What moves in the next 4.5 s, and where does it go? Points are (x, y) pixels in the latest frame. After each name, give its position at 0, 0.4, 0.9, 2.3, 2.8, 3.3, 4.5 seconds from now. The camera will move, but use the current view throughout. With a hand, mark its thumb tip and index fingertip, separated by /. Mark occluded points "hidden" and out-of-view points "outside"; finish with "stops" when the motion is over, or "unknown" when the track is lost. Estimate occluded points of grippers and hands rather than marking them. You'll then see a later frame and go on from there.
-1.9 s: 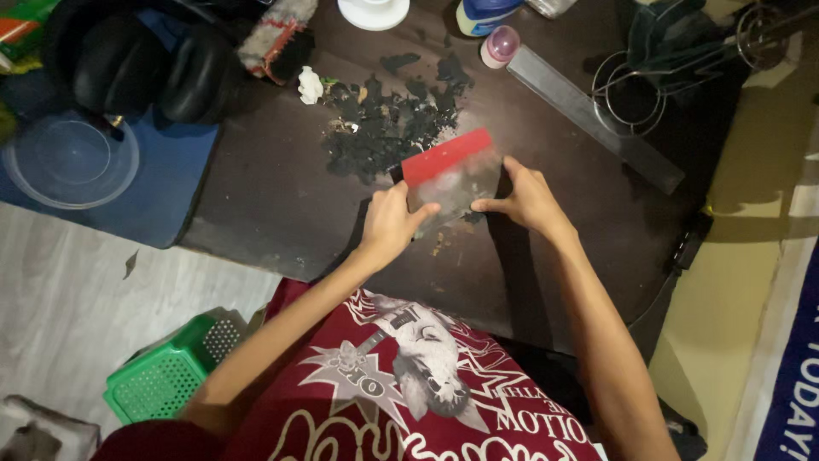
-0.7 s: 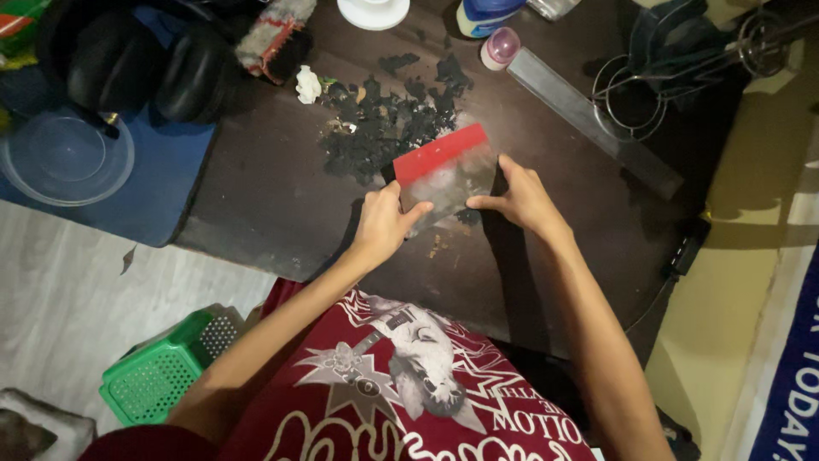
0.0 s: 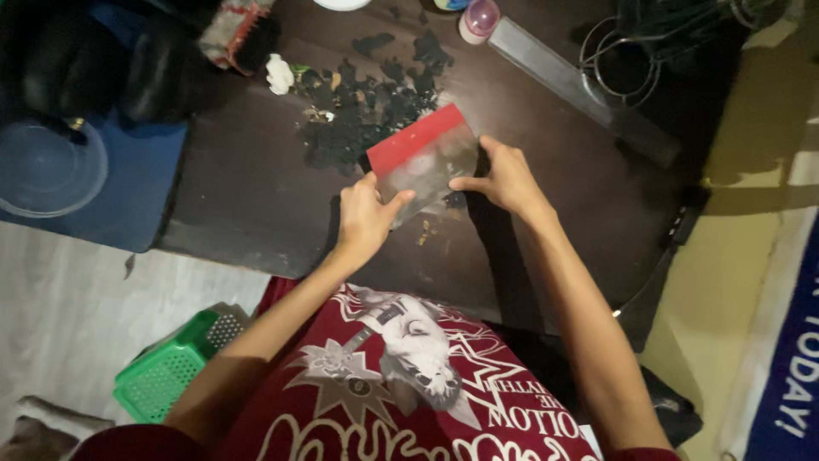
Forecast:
metal scraper with red grip: (424, 161) (426, 160) (442, 149) (454, 147) (461, 145) (465, 148) (478, 146)
left hand: (414, 196)/(389, 194) (412, 196)/(392, 188) (423, 175)/(396, 166) (427, 165)/(398, 147) (430, 165)/(404, 147) (432, 167)/(409, 144) (447, 156)/(428, 124)
right hand: (452, 187)/(473, 155) (452, 184)/(475, 150) (461, 179)/(480, 146) (467, 186)/(495, 164) (471, 185)/(494, 162) (471, 191)/(504, 180) (486, 183)/(512, 184)

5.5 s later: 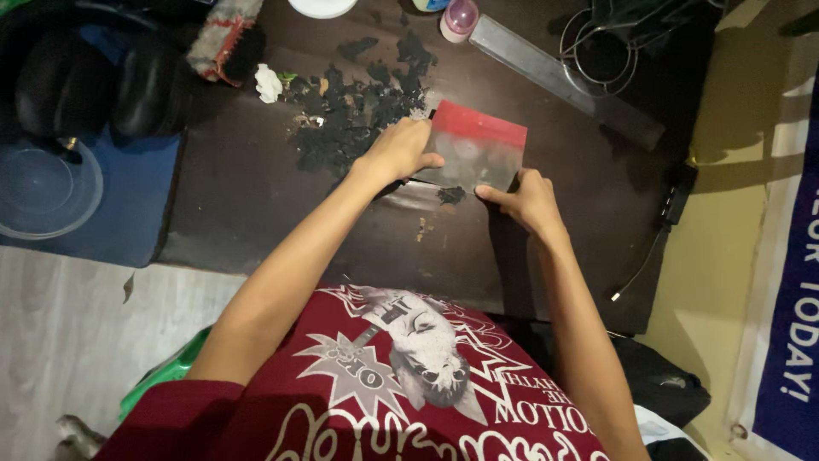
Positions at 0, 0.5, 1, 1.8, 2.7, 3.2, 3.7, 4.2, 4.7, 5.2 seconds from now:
metal scraper with red grip: (472, 149) (487, 146) (499, 157) (490, 156) (493, 161) (502, 178) (503, 175) (507, 171) (496, 167) (488, 154)
left hand: (441, 164)/(421, 136) (449, 154)/(448, 119) (467, 155)/(465, 115) (458, 156)/(455, 124) (460, 157)/(459, 120) (467, 163)/(471, 131) (470, 165)/(473, 129) (472, 161)/(479, 128) (463, 160)/(473, 118) (454, 159)/(459, 118)
right hand: (480, 190)/(505, 187) (485, 189)/(505, 194) (489, 196)/(508, 207) (484, 198)/(504, 215) (481, 207)/(499, 214) (487, 211)/(503, 211) (488, 211)/(505, 213) (492, 207)/(511, 202) (488, 210)/(505, 205) (484, 199)/(506, 203)

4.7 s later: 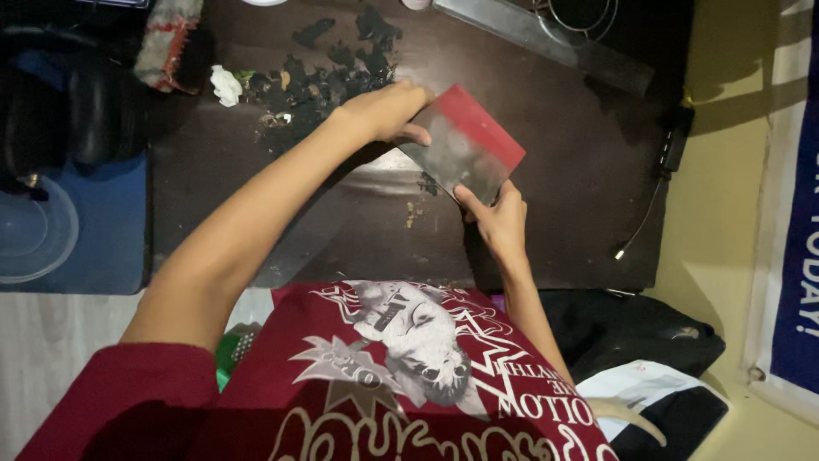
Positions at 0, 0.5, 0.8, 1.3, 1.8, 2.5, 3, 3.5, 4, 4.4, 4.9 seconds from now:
metal scraper with red grip: (462, 146) (452, 134) (446, 136) (446, 130) (440, 120) (404, 130) (398, 129) (403, 139) (409, 125) stops
left hand: (427, 144)/(433, 99) (418, 144)/(417, 101) (413, 144)/(400, 106) (410, 151)/(398, 116) (407, 142)/(391, 105) (388, 166)/(355, 155) (383, 166)/(351, 160) (388, 173)/(354, 165) (383, 157)/(352, 145) (384, 159)/(358, 146) (387, 154)/(361, 143)
right hand: (459, 191)/(477, 183) (454, 181)/(479, 181) (454, 180)/(470, 176) (456, 175)/(477, 168) (459, 156)/(470, 123) (432, 161)/(445, 120) (424, 154)/(440, 117) (432, 169)/(441, 125) (429, 157)/(446, 119) stops

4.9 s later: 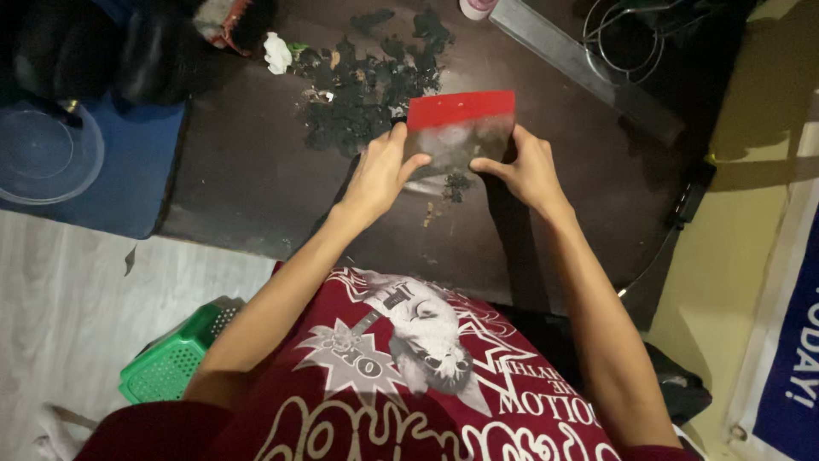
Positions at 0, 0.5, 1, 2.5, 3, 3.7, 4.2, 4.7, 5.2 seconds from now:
metal scraper with red grip: (461, 132) (456, 145) (465, 133) (477, 126) (490, 123) (514, 142) stops
left hand: (429, 156)/(405, 141) (429, 165)/(404, 148) (431, 157)/(408, 137) (443, 138)/(435, 131) (454, 137)/(440, 137) (490, 159)/(466, 119) (486, 154)/(468, 104) (481, 158)/(463, 113) (479, 158)/(460, 118)
right hand: (471, 166)/(496, 138) (475, 180)/(494, 146) (476, 176)/(499, 144) (748, 308)/(797, 284) (768, 232)/outside (507, 178)/(555, 160) (498, 175)/(543, 173) (498, 182)/(536, 177) (498, 182)/(536, 172)

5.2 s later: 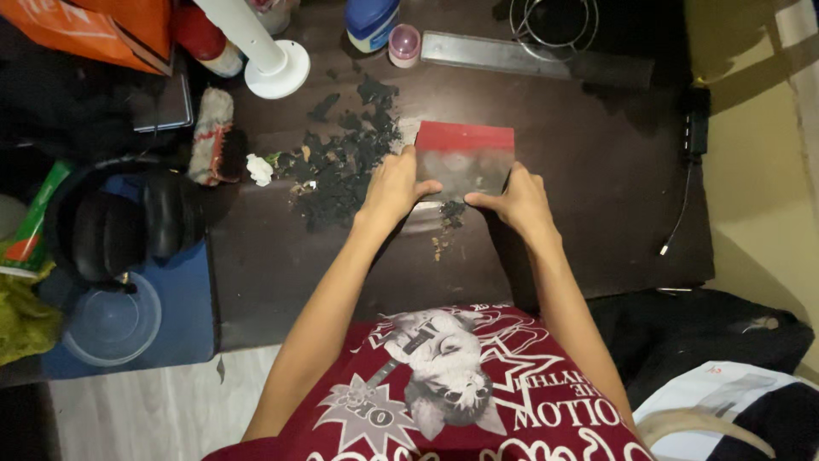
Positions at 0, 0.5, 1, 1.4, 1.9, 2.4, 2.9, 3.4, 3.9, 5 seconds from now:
metal scraper with red grip: (465, 160) (462, 158) (468, 157) (471, 158) (477, 167) (474, 175) (474, 170) (474, 174) (467, 173) (466, 175)
left hand: (441, 187)/(411, 159) (438, 188)/(409, 158) (441, 186)/(415, 153) (443, 186)/(418, 153) (442, 191)/(426, 152) (439, 191)/(437, 143) (440, 195)/(433, 149) (438, 196)/(428, 152) (428, 200)/(418, 156) (427, 197)/(412, 156)
right hand: (468, 201)/(504, 176) (465, 199)/(501, 173) (467, 199)/(505, 177) (468, 199)/(509, 183) (466, 211)/(507, 202) (467, 214)/(500, 207) (468, 215)/(503, 203) (467, 215)/(503, 203) (459, 221)/(497, 212) (460, 216)/(493, 198)

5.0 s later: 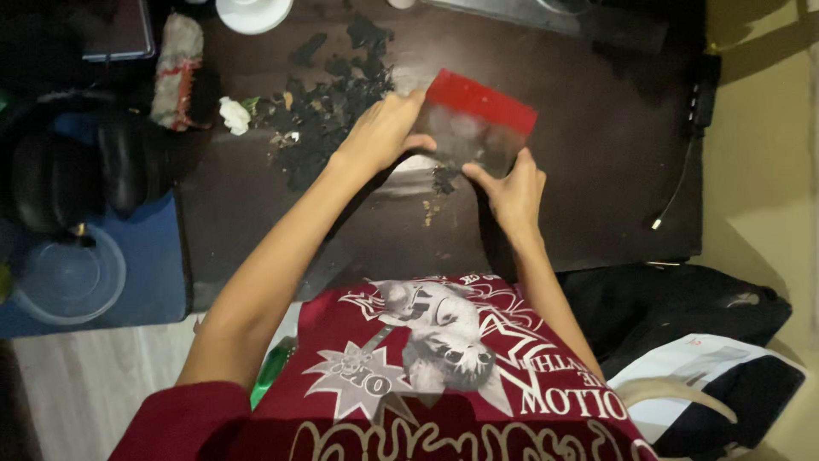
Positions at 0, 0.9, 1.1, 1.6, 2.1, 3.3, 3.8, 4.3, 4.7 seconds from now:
metal scraper with red grip: (475, 124) (479, 86) (502, 56) (558, 140) (554, 146) (557, 137) (559, 137) (553, 146) (552, 147)
small red brush with black bristles: (200, 96) (200, 96) (200, 96) (200, 96) (200, 100) (464, 227) (389, 185) (342, 153) (426, 170)
left hand: (432, 147)/(418, 99) (436, 108)/(426, 58) (345, 20)/(335, 11) (130, 152)/(109, 123) (191, 116)/(167, 102) (459, 240)/(467, 215) (386, 213)/(388, 180) (344, 182)/(342, 147) (420, 191)/(438, 165)
right hand: (465, 169)/(501, 152) (478, 138)/(502, 130) (517, 105)/(524, 84) (555, 167)/(566, 158) (554, 175)/(562, 164) (559, 165)/(572, 154) (562, 165)/(574, 155) (562, 168)/(580, 165) (561, 168)/(580, 163)

